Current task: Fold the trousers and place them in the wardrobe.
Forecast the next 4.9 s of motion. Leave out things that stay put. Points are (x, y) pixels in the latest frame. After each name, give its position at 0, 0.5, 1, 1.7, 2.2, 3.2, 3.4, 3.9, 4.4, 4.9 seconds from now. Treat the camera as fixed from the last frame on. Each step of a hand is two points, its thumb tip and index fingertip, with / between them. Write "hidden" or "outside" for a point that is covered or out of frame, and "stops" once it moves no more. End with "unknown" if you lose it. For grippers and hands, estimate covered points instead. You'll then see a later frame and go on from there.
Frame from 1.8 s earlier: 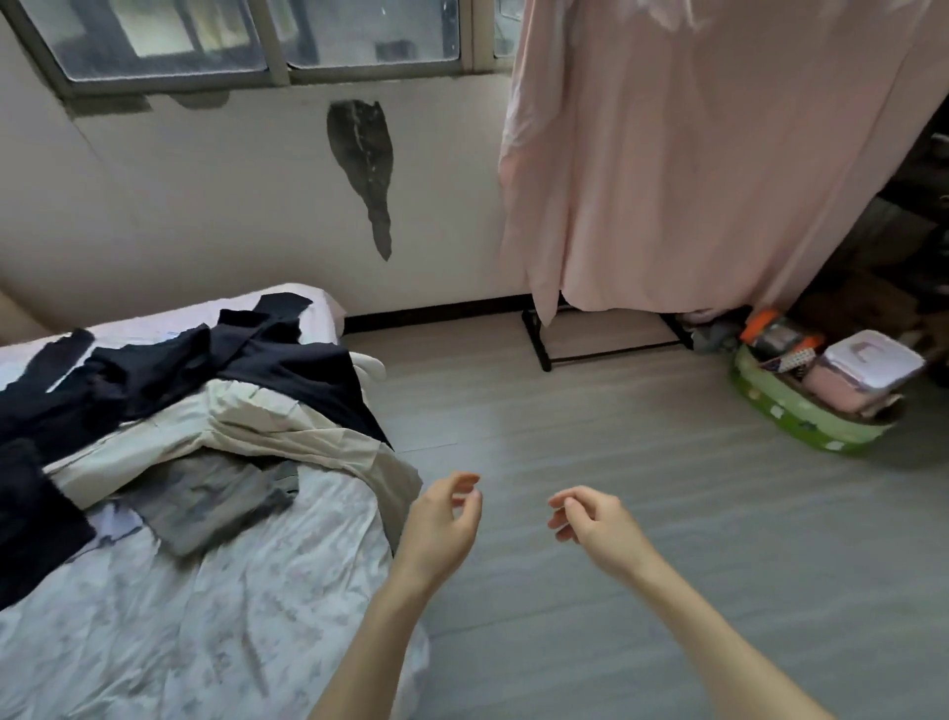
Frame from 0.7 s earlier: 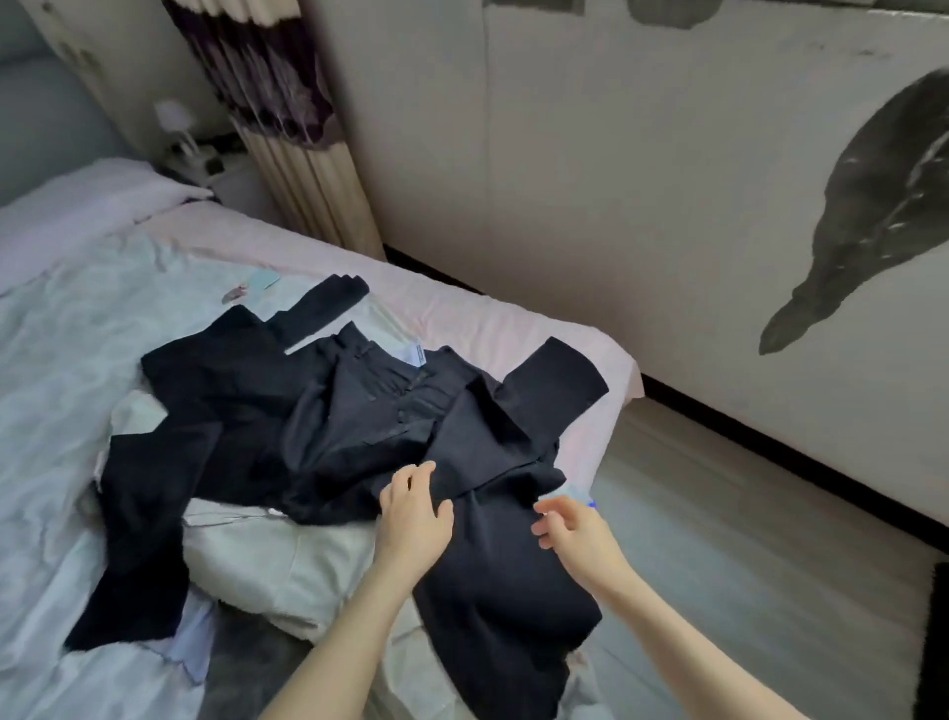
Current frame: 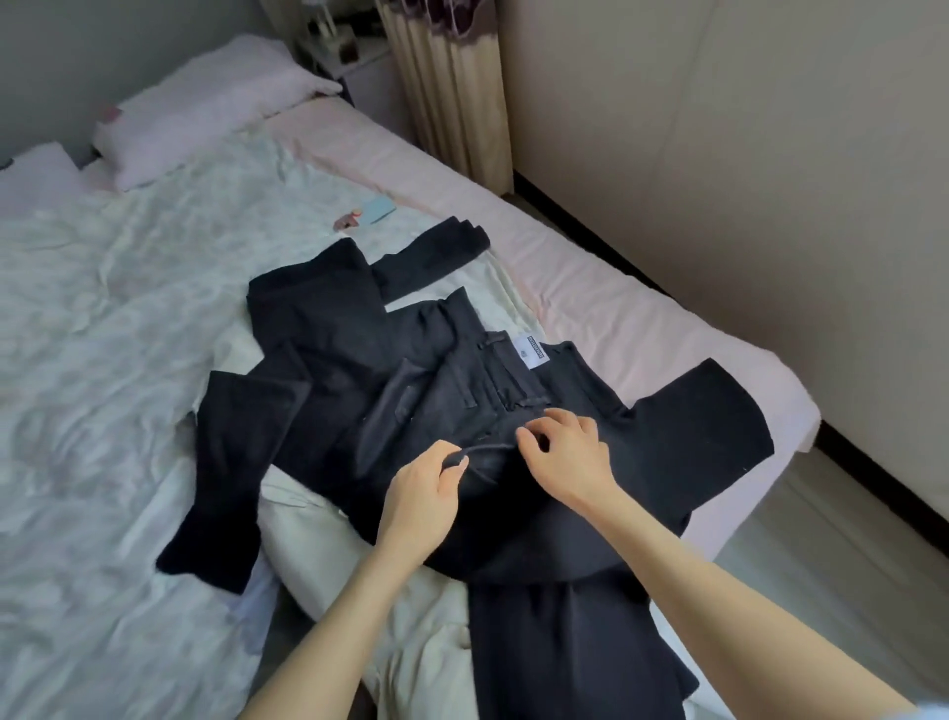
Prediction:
black trousers with white tags: (408, 460) (380, 473) (380, 513) (408, 513) (447, 586) hidden hidden hidden hidden hidden
left hand: (455, 449)/(460, 455) (364, 507)/(360, 537) (418, 666)/(426, 657) (531, 577)/(622, 563) (495, 553)/(500, 501) unknown
right hand: (522, 427)/(520, 436) (512, 485)/(492, 436) outside (557, 685)/(598, 656) (570, 671)/(591, 677) unknown

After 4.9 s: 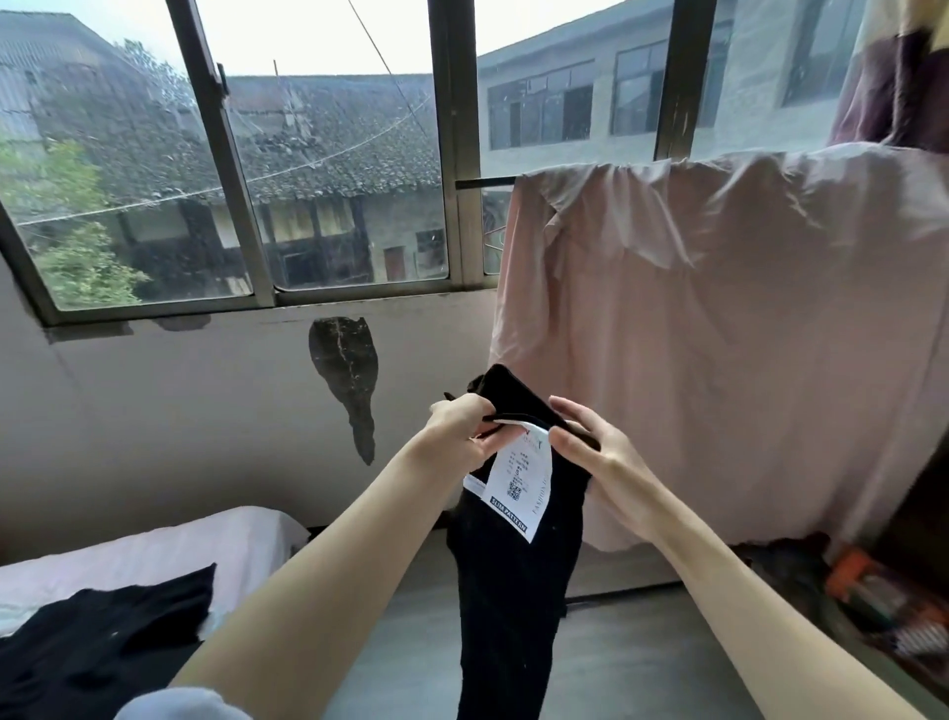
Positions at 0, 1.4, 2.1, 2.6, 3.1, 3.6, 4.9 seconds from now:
black trousers with white tags: (512, 616) (534, 709) (450, 652) (415, 659) (368, 680) outside outside
left hand: (500, 418)/(485, 406) (464, 494)/(480, 503) (393, 424)/(412, 416) (348, 491)/(329, 449) (256, 498)/(245, 479) unknown
right hand: (545, 432)/(541, 402) (528, 497)/(526, 500) (462, 426)/(456, 429) (427, 394)/(424, 392) (342, 367)/(339, 357) outside outside

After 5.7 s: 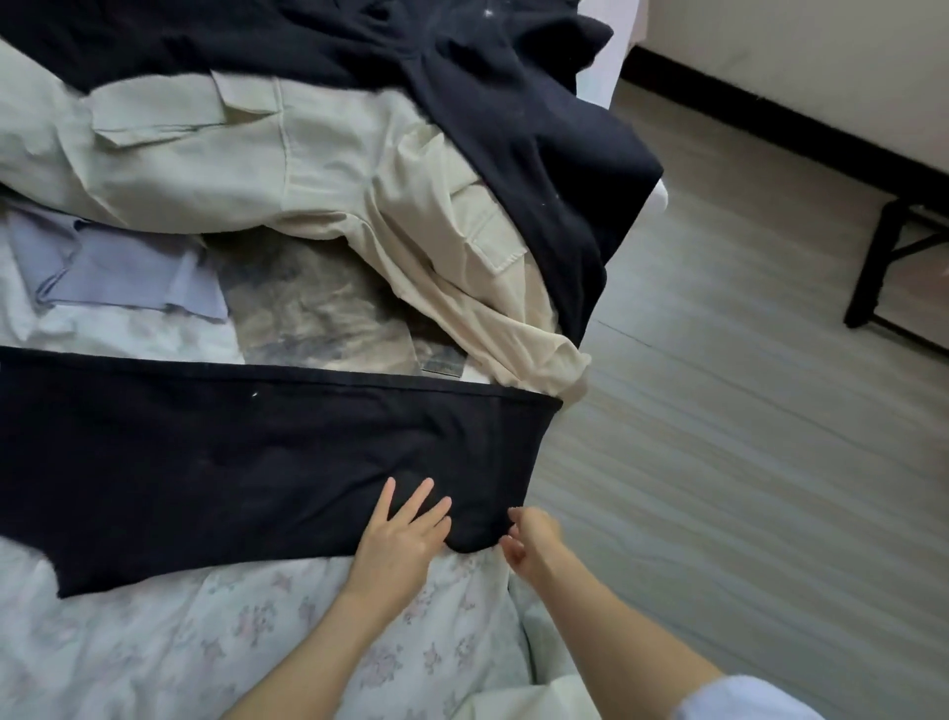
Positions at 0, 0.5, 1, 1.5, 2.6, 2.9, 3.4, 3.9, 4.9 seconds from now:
black trousers with white tags: (222, 460) (226, 467) (230, 461) (204, 463) (141, 486) (95, 488) (207, 474) (234, 476) (124, 469)
left hand: (399, 552)/(432, 534) (400, 540)/(424, 533) (427, 536)/(428, 514) (327, 557)/(325, 530) outside outside (123, 555)/(127, 525) (131, 494)/(118, 460) outside
right hand: (509, 519)/(507, 513) (500, 520)/(505, 508) (532, 549)/(537, 542) (384, 535)/(360, 486) (42, 430)/(34, 415) (12, 308)/(27, 338) (181, 406)/(161, 383) (221, 400)/(192, 357) (50, 365)/(93, 325)

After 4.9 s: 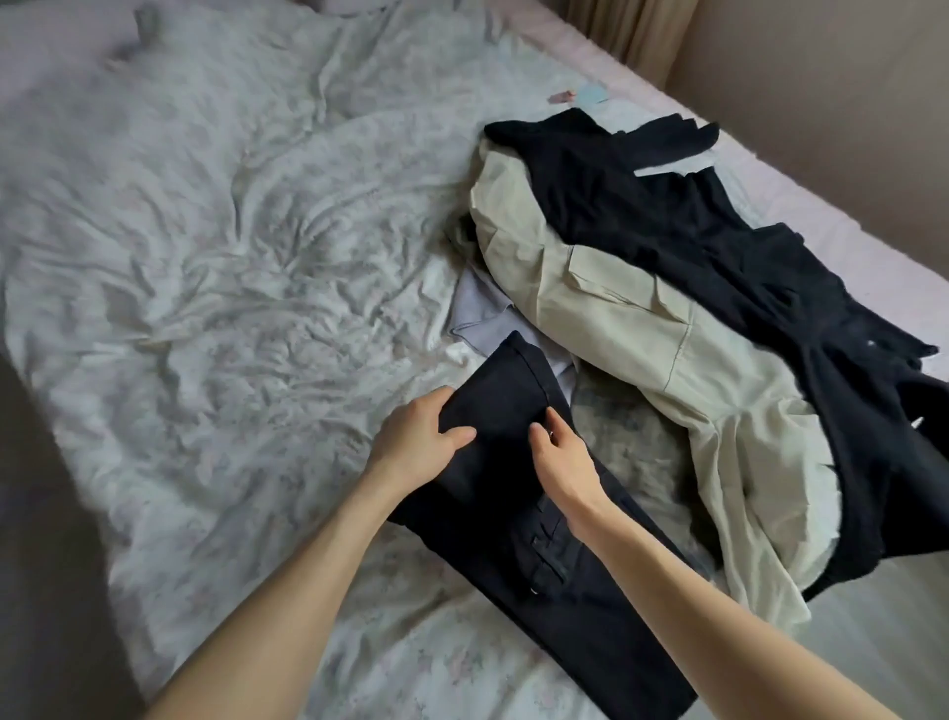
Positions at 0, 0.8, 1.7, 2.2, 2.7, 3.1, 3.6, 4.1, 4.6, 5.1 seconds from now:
black trousers with white tags: (526, 512) (540, 575) (558, 575) (552, 569) (545, 547) (429, 475) (499, 501) (519, 540) (509, 536) (503, 511)
left hand: (469, 426)/(457, 410) (489, 447)/(480, 424) (497, 588)/(492, 531) (481, 525)/(455, 503) (485, 482)/(470, 456) (342, 386)/(315, 374) (546, 577)/(550, 548) (502, 564)/(498, 510) (481, 480)/(435, 455) (478, 482)/(430, 485)
right hand: (534, 423)/(544, 402) (567, 432)/(544, 438) (624, 590)/(642, 587) (612, 609)/(594, 545) (566, 518)/(553, 486) (508, 481)/(489, 460) (567, 475)/(558, 488) (595, 576)/(604, 569) (569, 568)/(616, 528) (546, 518)/(568, 456)

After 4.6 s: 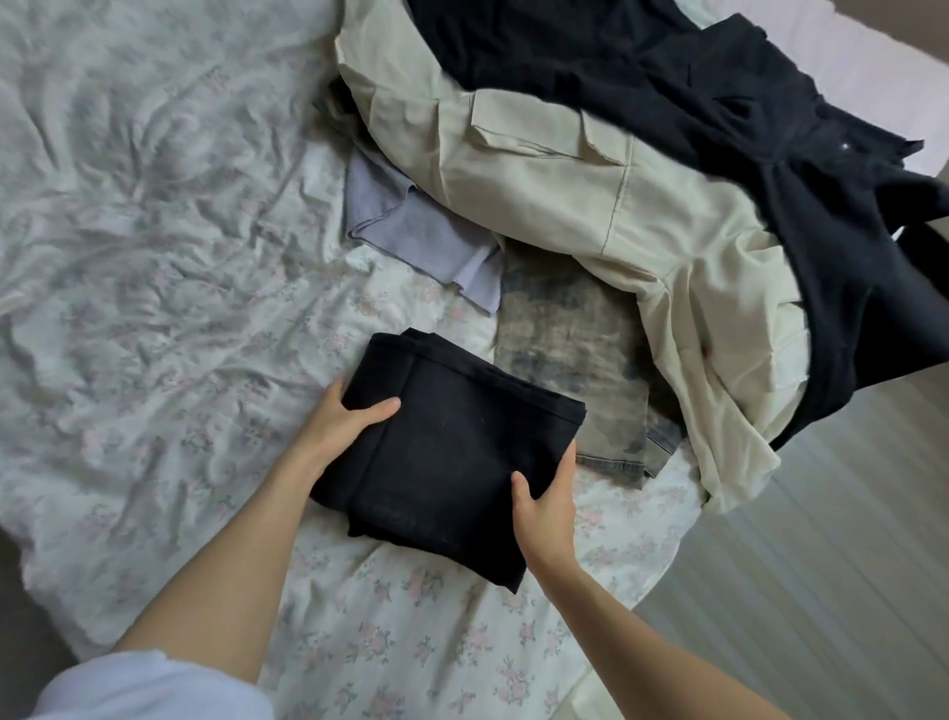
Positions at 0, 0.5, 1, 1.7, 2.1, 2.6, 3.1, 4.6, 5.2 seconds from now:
black trousers with white tags: (449, 453) (417, 425) (174, 599) hidden hidden hidden hidden hidden hidden
left hand: (405, 400)/(361, 383) (376, 405)/(322, 420) outside unknown
right hand: (518, 472)/(564, 421) (463, 430)/(474, 353) (166, 690)/(45, 557) unknown

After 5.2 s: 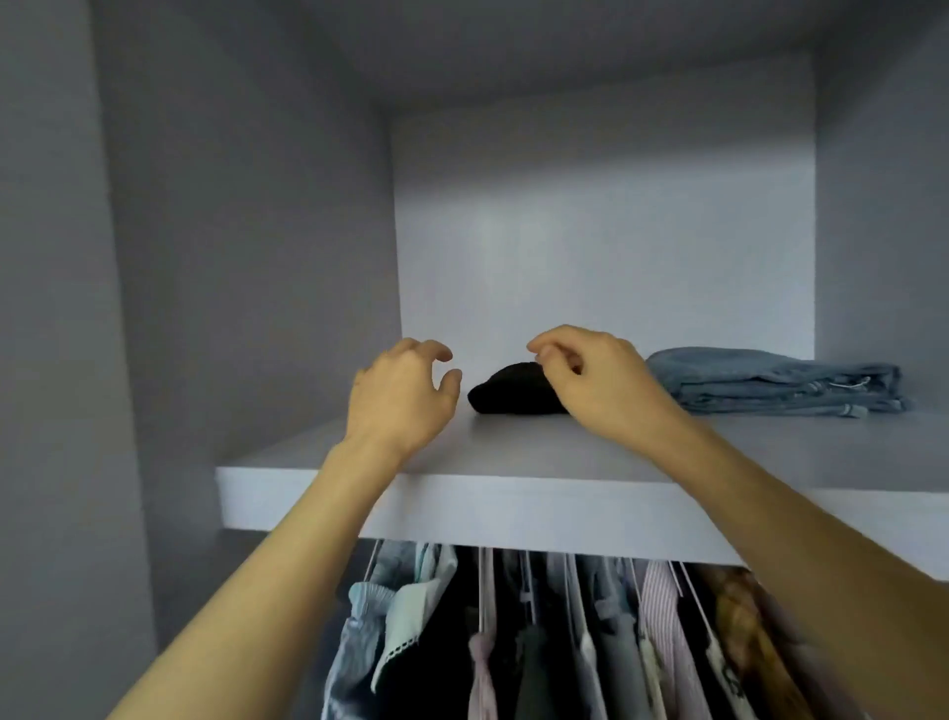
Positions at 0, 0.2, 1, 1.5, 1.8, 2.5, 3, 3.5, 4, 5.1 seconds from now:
left hand: (454, 363)/(450, 345) (366, 557)/(359, 512) unknown
right hand: (544, 344)/(521, 347) (494, 509)/(457, 498) unknown

